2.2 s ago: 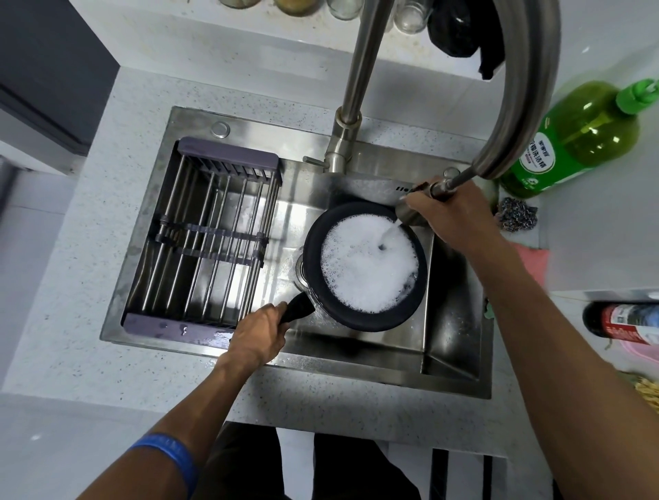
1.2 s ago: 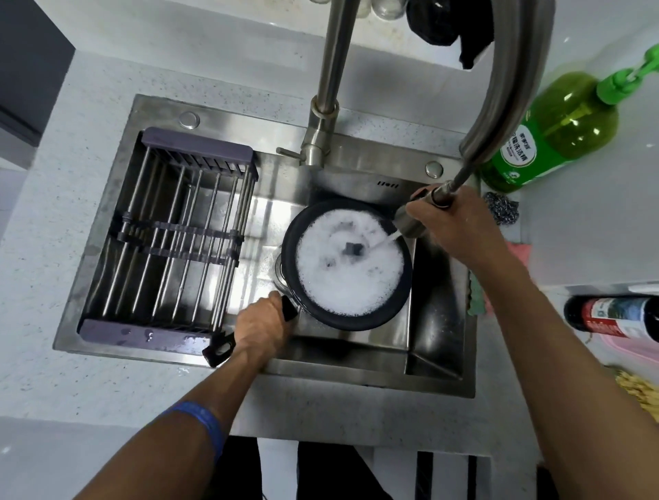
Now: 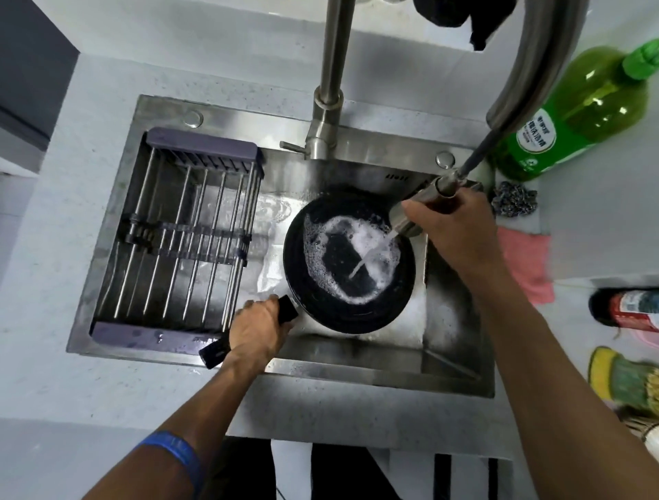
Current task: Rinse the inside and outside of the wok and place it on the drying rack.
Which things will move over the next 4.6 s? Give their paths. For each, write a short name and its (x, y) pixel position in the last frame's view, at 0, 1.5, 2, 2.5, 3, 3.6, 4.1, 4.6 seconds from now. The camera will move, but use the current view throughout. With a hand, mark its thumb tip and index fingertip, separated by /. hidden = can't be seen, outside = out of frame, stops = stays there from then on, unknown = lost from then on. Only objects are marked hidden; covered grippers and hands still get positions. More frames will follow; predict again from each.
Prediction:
black wok: (349, 263) (347, 262) (348, 264) (347, 263) (348, 262) (365, 269) (340, 254) (343, 258)
steel pull-out faucet spray head: (416, 209) (451, 203) (444, 230) (412, 237) (368, 203) (412, 216) (413, 190) (438, 189)
left hand: (296, 316)/(275, 303) (291, 319)/(279, 304) (291, 318)/(280, 306) (290, 319)/(280, 306) (291, 318)/(276, 306) (313, 314)/(283, 324) (284, 325)/(275, 307) (316, 332)/(287, 335)
right hand: (398, 202)/(406, 212) (433, 193)/(454, 203) (423, 219)/(446, 230) (389, 223)/(416, 236) (358, 192)/(379, 202) (400, 203)/(425, 219) (398, 167)/(411, 196) (369, 269)/(381, 254)

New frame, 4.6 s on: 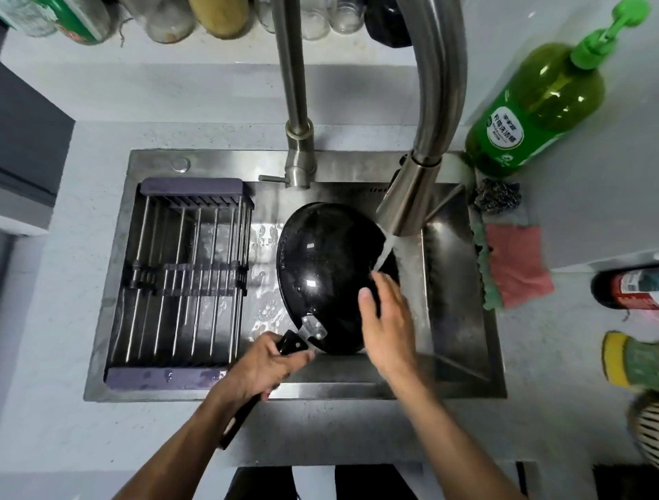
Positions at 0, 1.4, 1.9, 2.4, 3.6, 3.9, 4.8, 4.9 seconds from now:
black wok: (336, 276) (360, 283) (366, 279) (351, 280) (359, 282) (358, 269) (344, 279) (347, 280)
left hand: (317, 353)/(291, 359) (319, 377)/(312, 371) (324, 374)/(315, 370) (335, 373)/(317, 373) (310, 360)/(287, 343) (317, 353)/(310, 352) (290, 351)/(280, 339) (290, 352)/(281, 341)
right hand: (358, 285)/(370, 267) (334, 224)/(348, 207) (339, 235)/(357, 218) (398, 279)/(411, 263) (414, 315)/(421, 288) (417, 322)/(429, 287) (329, 277)/(344, 247) (324, 280)/(340, 248)

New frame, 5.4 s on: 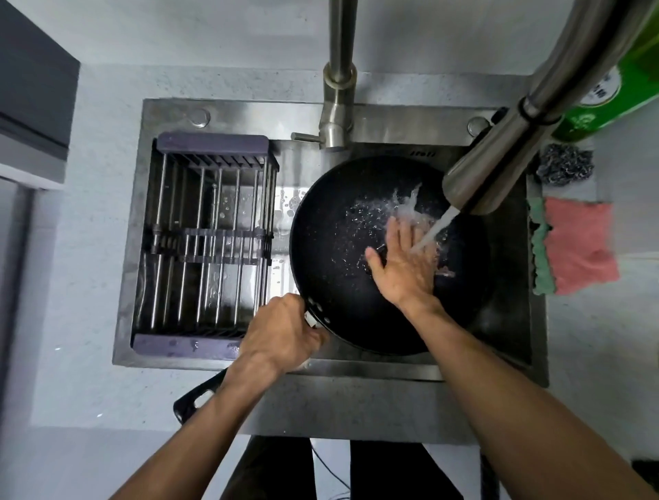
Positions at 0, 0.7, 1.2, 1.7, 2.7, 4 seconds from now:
black wok: (389, 256) (391, 258) (371, 243) (393, 261) (366, 251) (369, 251)
left hand: (324, 329)/(312, 320) (322, 333)/(313, 324) (322, 321)/(308, 316) (327, 330)/(313, 323) (333, 305)/(317, 295) (310, 306)/(302, 292)
right hand: (359, 251)/(377, 217) (365, 239)/(378, 205) (370, 309)/(360, 278) (325, 275)/(316, 241) (363, 264)/(372, 243) (474, 170)/(488, 146)

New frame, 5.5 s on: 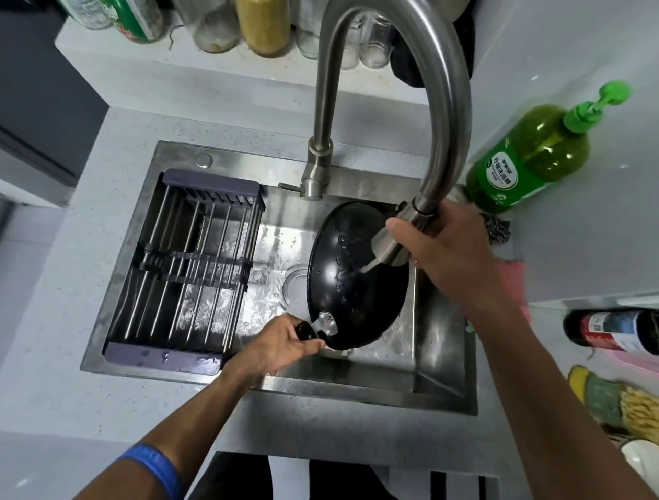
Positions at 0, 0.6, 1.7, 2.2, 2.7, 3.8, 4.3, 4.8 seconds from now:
black wok: (356, 275) (322, 269) (153, 242) (141, 247) (159, 261) (144, 263) stops
steel pull-out faucet spray head: (398, 237) (392, 228) (321, 238) (318, 229) (314, 230) (345, 218) (413, 209) (433, 216)
left hand: (324, 344)/(309, 353) (279, 378)/(268, 372) (127, 356)/(103, 376) (127, 355)/(112, 370) (133, 345)/(99, 350) (227, 369)/(235, 360) (246, 410)/(239, 368) (246, 408)/(246, 353)
right hand: (387, 217)/(403, 235) (384, 209)/(399, 230) (305, 224)/(305, 242) (304, 215)/(305, 220) (301, 219)/(295, 220) (326, 214)/(333, 221) (394, 202)/(405, 212) (421, 210)/(435, 228)

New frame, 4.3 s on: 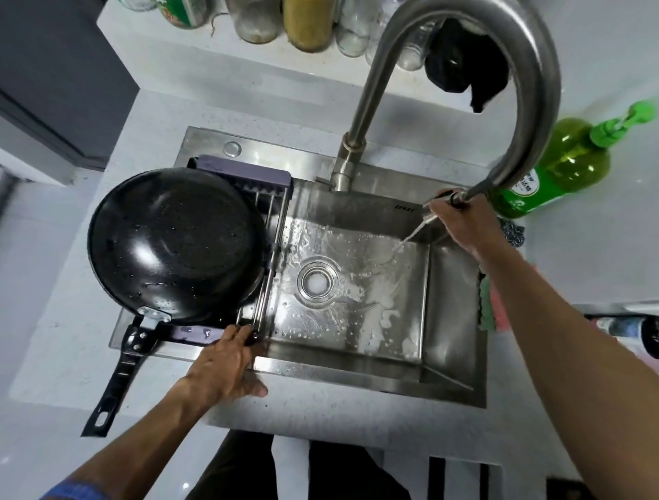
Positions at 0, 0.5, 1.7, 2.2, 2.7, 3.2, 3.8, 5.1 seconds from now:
steel pull-out faucet spray head: (440, 209) (458, 217) (461, 282) (408, 295) (336, 295) (305, 224) (252, 163) (433, 229)
left hand: (270, 393)/(261, 353) (271, 391)/(268, 339) (270, 391)/(264, 342) (268, 394)/(263, 354) (266, 394)/(259, 357) (240, 386)/(253, 340) (230, 383)/(247, 331) (234, 374)/(252, 338)
right hand: (426, 202)/(432, 212) (448, 211)/(461, 229) (441, 273)/(449, 284) (390, 288)/(402, 298) (322, 288)/(329, 301) (299, 214)/(295, 234) (236, 158)/(252, 165) (418, 229)/(426, 235)

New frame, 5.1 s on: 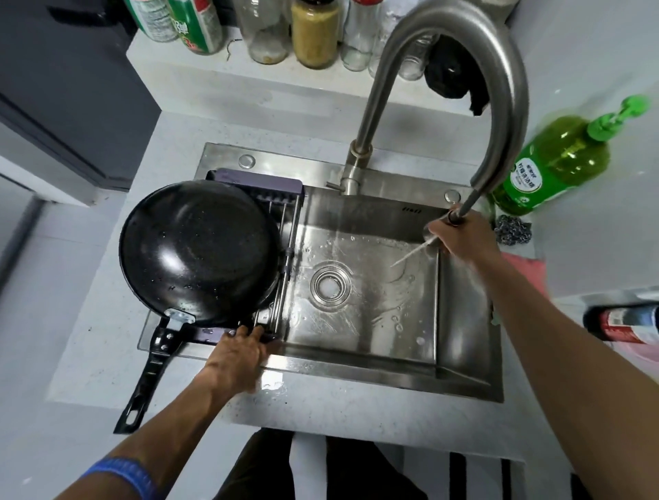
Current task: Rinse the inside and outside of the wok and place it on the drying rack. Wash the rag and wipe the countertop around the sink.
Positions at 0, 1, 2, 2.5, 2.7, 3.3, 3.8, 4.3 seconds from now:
pink and green rag: (527, 273) (527, 273) (516, 279) (413, 273) (408, 273) (393, 274) (391, 271) (412, 280)
left hand: (255, 372)/(270, 338) (252, 378)/(283, 335) (358, 356)/(362, 352) (401, 261)/(404, 263) (395, 261)/(403, 260) (384, 254)/(379, 253) (371, 254)/(400, 266) (401, 269)/(401, 266)
right hand: (427, 226)/(435, 233) (437, 193)/(447, 222) (497, 292)/(499, 298) (412, 267)/(405, 265) (397, 256)/(391, 254) (404, 261)/(402, 262) (393, 258)/(387, 256) (414, 258)/(410, 262)

